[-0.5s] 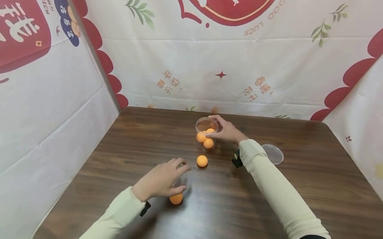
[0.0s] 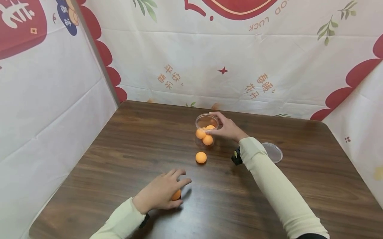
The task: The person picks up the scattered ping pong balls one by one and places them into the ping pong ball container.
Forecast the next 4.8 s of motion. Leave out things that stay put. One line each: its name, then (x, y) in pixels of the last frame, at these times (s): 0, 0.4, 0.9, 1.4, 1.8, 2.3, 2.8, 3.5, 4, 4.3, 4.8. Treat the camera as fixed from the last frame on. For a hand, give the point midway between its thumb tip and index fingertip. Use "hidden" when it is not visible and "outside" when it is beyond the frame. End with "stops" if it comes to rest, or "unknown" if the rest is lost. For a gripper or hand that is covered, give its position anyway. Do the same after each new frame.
orange ping pong ball: (176, 194) (176, 195) (177, 190) (178, 186) (181, 172) (181, 154) (184, 137) (196, 118) (212, 118) (213, 121) (211, 130)
left hand: (193, 192) (191, 196) (185, 196) (184, 188) (188, 175) (190, 157) (194, 139) (206, 121) (221, 121) (222, 124) (220, 125)

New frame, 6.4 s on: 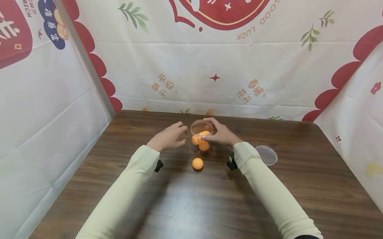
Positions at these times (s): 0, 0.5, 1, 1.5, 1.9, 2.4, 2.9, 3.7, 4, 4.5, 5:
orange ping pong ball: (197, 164) (197, 164) (199, 164) (195, 166) (190, 162) (186, 148) (185, 126) (203, 121) (203, 124) (203, 126) (200, 128)
left hand: (194, 138) (199, 157) (210, 165) (206, 168) (202, 163) (196, 151) (195, 129) (214, 125) (212, 127) stops

